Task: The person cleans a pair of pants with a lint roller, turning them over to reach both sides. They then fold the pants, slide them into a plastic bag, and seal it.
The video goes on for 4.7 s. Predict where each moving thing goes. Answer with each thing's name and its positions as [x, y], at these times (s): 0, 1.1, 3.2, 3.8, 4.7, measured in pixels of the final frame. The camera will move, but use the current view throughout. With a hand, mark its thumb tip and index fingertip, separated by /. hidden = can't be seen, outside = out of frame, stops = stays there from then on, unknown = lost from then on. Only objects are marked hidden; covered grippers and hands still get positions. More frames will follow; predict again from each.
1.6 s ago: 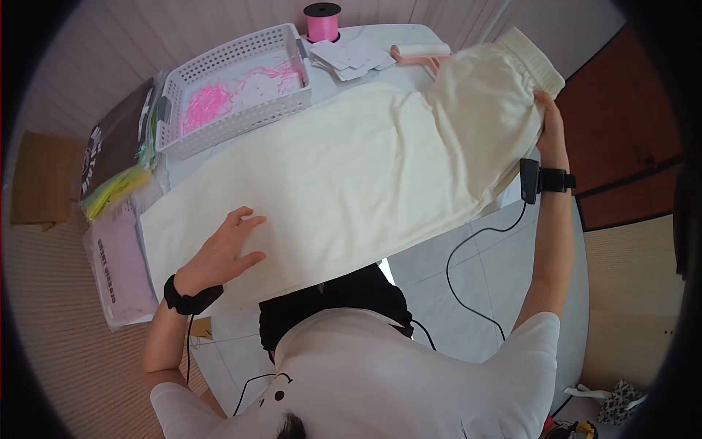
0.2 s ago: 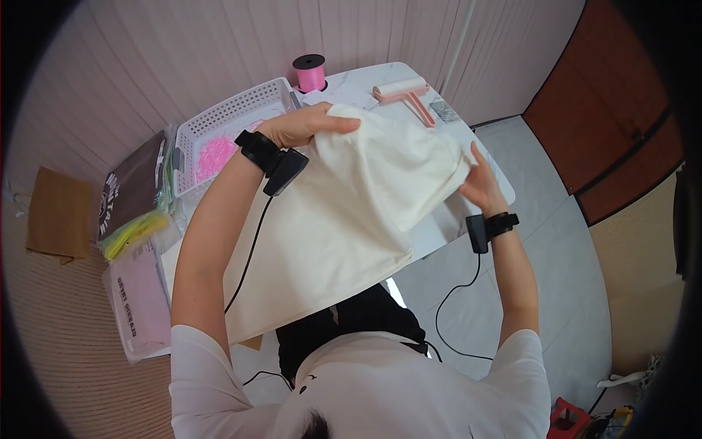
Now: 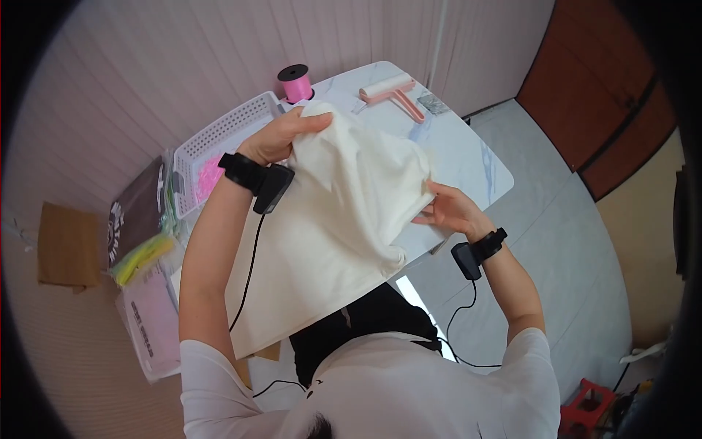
cream pants: [324, 225] [335, 217] hidden [261, 266] [252, 270]
left hand: [329, 115]/[345, 119] [292, 98]/[311, 106] unknown
right hand: [433, 175]/[414, 178] [461, 188]/[435, 167] unknown

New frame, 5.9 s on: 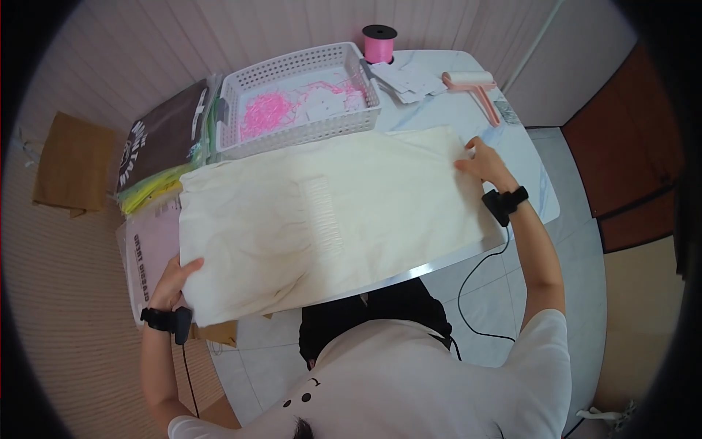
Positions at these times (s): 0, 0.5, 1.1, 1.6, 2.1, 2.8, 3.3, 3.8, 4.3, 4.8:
cream pants: [335, 219] [434, 209] [350, 215] [315, 223] [313, 249] [405, 191] [417, 196] [398, 201] [379, 215] [389, 213]
left hand: [200, 257]/[202, 249] [326, 132]/[330, 117] [170, 260]/[174, 248] [194, 286]/[189, 271] [354, 184]/[335, 126] [321, 221]/[307, 189] [360, 227]/[313, 208] [365, 241]/[330, 207] [358, 265]/[336, 225] [388, 258]/[381, 217]
right hand: [456, 162]/[469, 150] [455, 157]/[450, 159] [411, 139]/[415, 135] [362, 159]/[367, 156] [335, 95]/[299, 139] [448, 185]/[435, 170] [455, 174]/[454, 173] [398, 185]/[391, 160] [334, 166]/[329, 152] [461, 164]/[469, 163]

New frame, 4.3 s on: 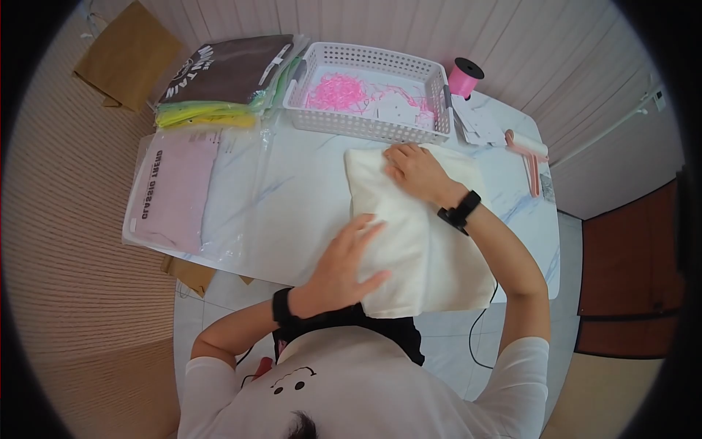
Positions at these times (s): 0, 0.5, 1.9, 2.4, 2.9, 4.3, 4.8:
cream pants: [420, 233] [430, 235] [370, 226] [317, 238] [319, 226] [299, 223] [312, 223]
left hand: [383, 270]/[381, 225] [412, 274]/[422, 235] [246, 191]/[282, 188] [172, 219]/[199, 217] [193, 190]/[200, 179] [237, 233]/[219, 188] [234, 253]/[245, 216]
right hand: [390, 171]/[389, 155] [497, 217]/[503, 220] [236, 229]/[238, 206] [429, 219]/[443, 204] [474, 229]/[483, 232] [224, 139]/[222, 141] [321, 202]/[323, 211]

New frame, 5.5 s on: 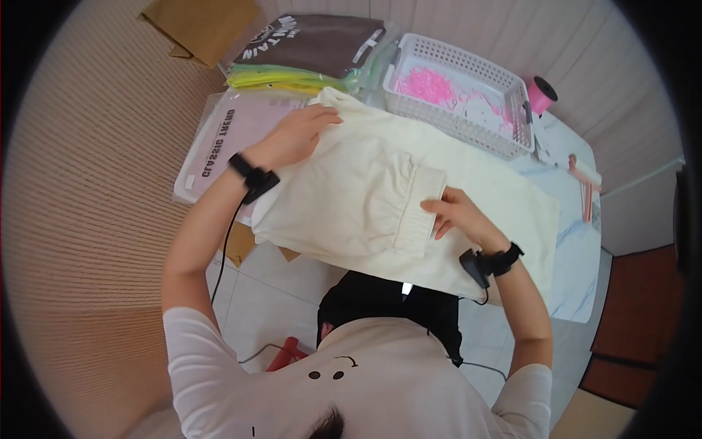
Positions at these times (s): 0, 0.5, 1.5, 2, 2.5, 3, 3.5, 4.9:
cream pants: [395, 203] [401, 186] [427, 205] [501, 231] [523, 233] [518, 245] [514, 241] [506, 233]
left hand: [318, 133]/[337, 123] [332, 112]/[324, 109] [309, 160]/[289, 140] [505, 160]/[497, 145] [551, 290]/[552, 280] [487, 215]/[451, 179] [478, 216]/[468, 206] [435, 323]/[473, 293]
right hand: [424, 203]/[422, 204] [436, 204]/[429, 201] [394, 254]/[401, 217] [534, 217]/[497, 204] [556, 259]/[546, 253] [557, 250]/[555, 250] [508, 264]/[515, 229] [487, 256]/[491, 211]

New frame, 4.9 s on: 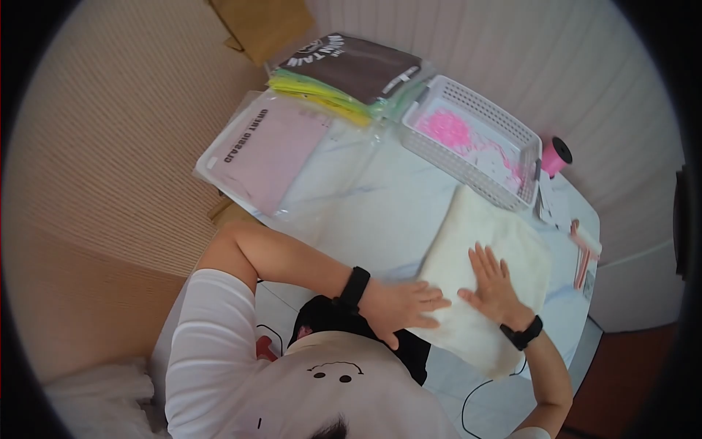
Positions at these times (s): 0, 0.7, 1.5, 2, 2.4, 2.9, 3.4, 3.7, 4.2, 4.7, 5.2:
cream pants: [485, 274] [477, 277] [477, 277] [477, 277] [484, 290] [479, 283] [478, 283] [470, 281] [468, 265] [478, 275] [479, 274]
clear plastic bag: [287, 159] [284, 163] [286, 166] [316, 177] [323, 183] [326, 185] [319, 183] [320, 180] [324, 181] stops
left hand: [395, 345]/[439, 325] [323, 226]/[315, 183] [302, 208]/[311, 184] [329, 241]/[343, 224] [341, 246]/[347, 225] [341, 240]/[352, 221] [329, 246]/[344, 232] [331, 246]/[344, 232] [337, 240]/[348, 226] [343, 237]/[354, 223] [350, 240]/[360, 220]
right hand: [463, 295]/[476, 253] [360, 167]/[368, 168] [347, 164]/[345, 171] [534, 289]/[553, 284] [530, 302]/[534, 308] [517, 310]/[521, 297] [527, 304]/[532, 289] [514, 294]/[520, 275] [527, 271]/[520, 248] [532, 286]/[548, 269] [440, 266]/[426, 258]

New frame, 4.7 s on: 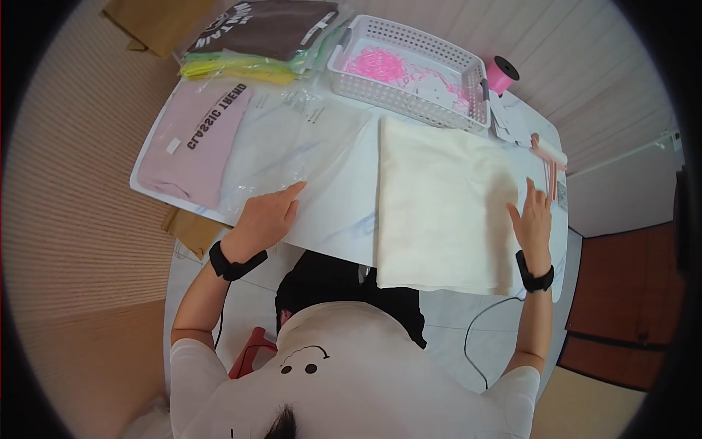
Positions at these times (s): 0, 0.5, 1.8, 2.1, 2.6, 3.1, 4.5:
cream pants: [448, 206] [448, 205] [394, 203] [394, 210] [383, 205] [385, 201] [373, 202]
clear plastic bag: [263, 151] [260, 149] [235, 140] [226, 133] [240, 150] [243, 148] [247, 142]
left hand: [294, 204]/[301, 185] [302, 204]/[307, 180] [293, 161]/[299, 153] [301, 165]/[305, 144] [282, 207]/[297, 166] [280, 215]/[279, 173] [328, 139]/[324, 122]
right hand: [508, 206]/[521, 187] [407, 206]/[388, 201] [327, 201]/[322, 186] [321, 210]/[318, 198] [327, 165]/[328, 153] [328, 141]/[333, 132] [361, 133]/[368, 127]

